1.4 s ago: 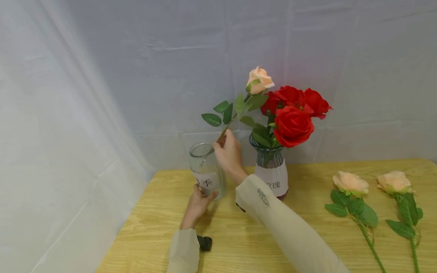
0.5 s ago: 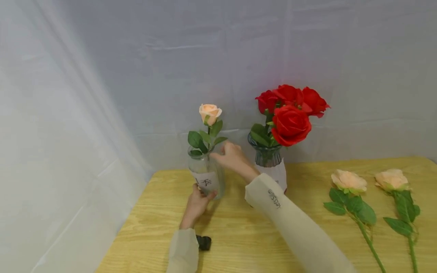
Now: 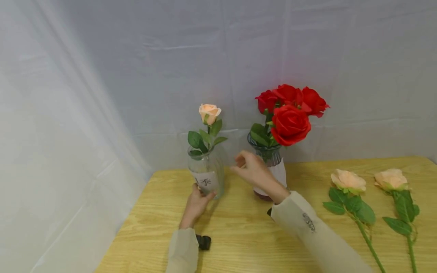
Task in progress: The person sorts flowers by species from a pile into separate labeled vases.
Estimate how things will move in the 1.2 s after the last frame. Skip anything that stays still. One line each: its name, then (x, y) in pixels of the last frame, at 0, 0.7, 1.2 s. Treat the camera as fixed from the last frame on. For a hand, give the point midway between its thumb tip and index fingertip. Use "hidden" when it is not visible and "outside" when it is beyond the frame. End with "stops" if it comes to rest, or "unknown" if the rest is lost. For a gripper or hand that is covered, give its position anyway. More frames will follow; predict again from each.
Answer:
right hand: (227, 163) (259, 177) (295, 182)

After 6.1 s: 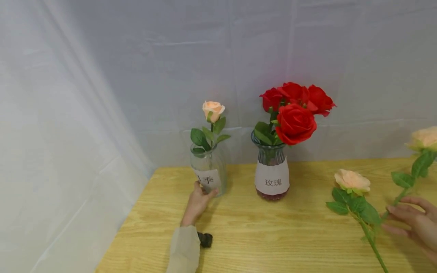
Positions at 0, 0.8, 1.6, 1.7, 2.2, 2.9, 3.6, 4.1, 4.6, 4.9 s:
large peach rose: (412, 180) (403, 170) (395, 158) (394, 159) (382, 152) (372, 154) (355, 158) (342, 161) (328, 162) (318, 165)
right hand: (381, 198) (363, 186) (345, 174) (345, 173) (331, 166) (315, 161) (292, 157) (277, 156) (262, 154) (251, 154)

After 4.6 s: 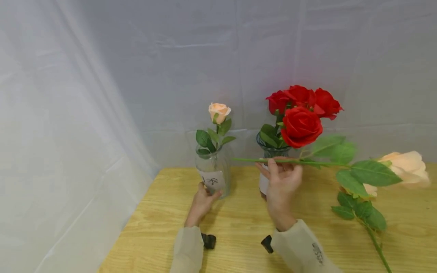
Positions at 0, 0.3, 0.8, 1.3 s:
large peach rose: (335, 165) (324, 168) (309, 162) (285, 136)
right hand: (268, 156) (256, 156) (241, 151) (227, 144)

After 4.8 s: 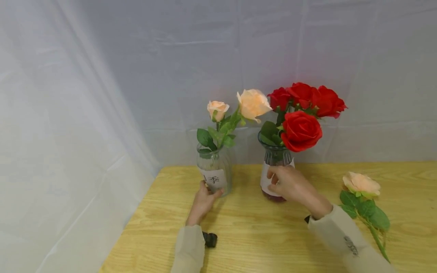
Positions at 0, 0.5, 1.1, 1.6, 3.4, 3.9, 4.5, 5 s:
large peach rose: (364, 212) (364, 212) (364, 212) (364, 212) hidden hidden (374, 195) (384, 182)
right hand: (261, 184) (277, 186) (300, 189) (325, 198) unknown

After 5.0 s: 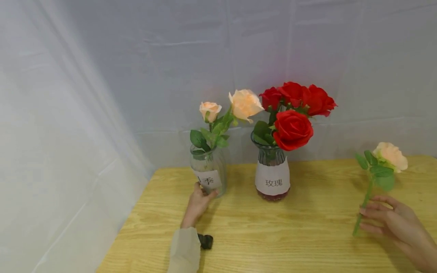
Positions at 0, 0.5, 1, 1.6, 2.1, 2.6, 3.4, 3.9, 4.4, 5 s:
large peach rose: (374, 178) (380, 171) (386, 163) (383, 157) (379, 152) (372, 142) (361, 138) (351, 151) (339, 156) (320, 155)

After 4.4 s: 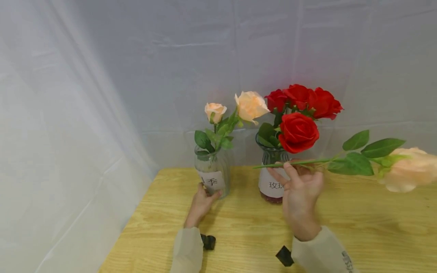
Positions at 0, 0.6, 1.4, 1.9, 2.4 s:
large peach rose: (345, 159) (327, 158) (303, 151) (284, 141) (261, 132)
right hand: (283, 157) (265, 158) (246, 151) (233, 144) (225, 138)

